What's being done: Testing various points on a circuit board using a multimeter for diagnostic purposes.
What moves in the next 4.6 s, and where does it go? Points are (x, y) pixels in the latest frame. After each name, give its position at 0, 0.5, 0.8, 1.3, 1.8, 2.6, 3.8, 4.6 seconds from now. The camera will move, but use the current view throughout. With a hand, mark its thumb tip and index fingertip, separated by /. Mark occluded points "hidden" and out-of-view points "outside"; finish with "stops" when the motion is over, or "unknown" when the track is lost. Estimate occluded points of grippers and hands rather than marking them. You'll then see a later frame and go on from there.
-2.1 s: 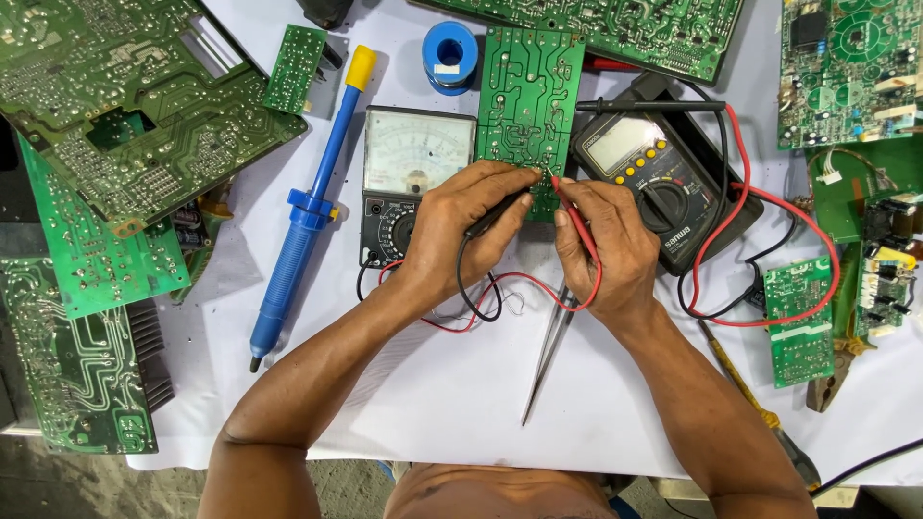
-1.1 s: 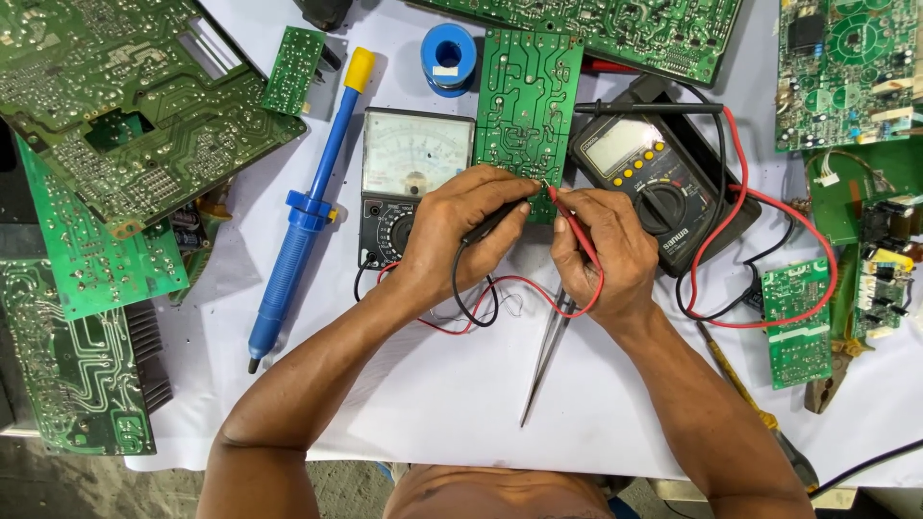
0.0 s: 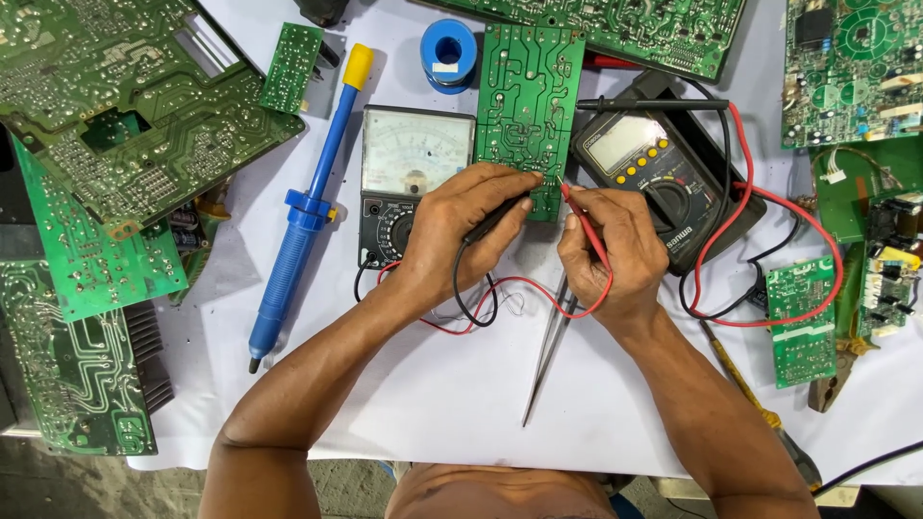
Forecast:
red multimeter probe: (588, 229) (588, 228) (586, 227) (587, 219) (574, 225) (574, 223) (568, 242) (570, 245)
left hand: (528, 201)/(543, 183) (529, 200)/(544, 179) (532, 201)/(543, 179) (530, 197)/(544, 173) (522, 196)/(538, 178) (532, 191)/(544, 166) (516, 207)/(531, 192) (512, 211)/(529, 200)
right hand: (576, 209)/(576, 196) (572, 208)/(574, 193) (571, 207)/(571, 192) (576, 200)/(576, 182) (561, 209)/(559, 187) (556, 203)/(558, 174) (548, 220)/(543, 200) (548, 223)/(544, 206)

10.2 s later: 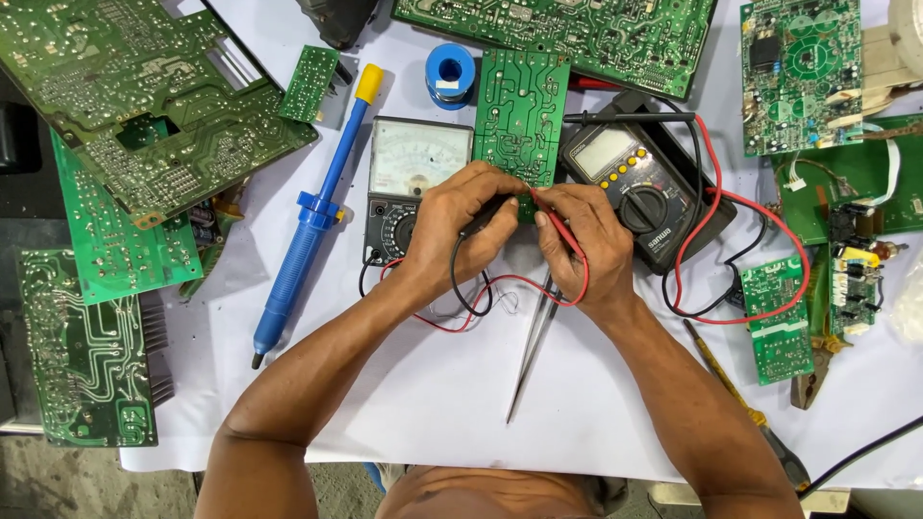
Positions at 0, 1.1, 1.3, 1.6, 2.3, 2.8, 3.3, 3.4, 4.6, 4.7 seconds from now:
red multimeter probe: (562, 229) (569, 233) (568, 233) (568, 234) (574, 230) stops
right hand: (540, 210)/(540, 194) (548, 211)/(548, 200) (549, 211)/(548, 202) (548, 211)/(548, 202) (555, 206)/(554, 197) stops

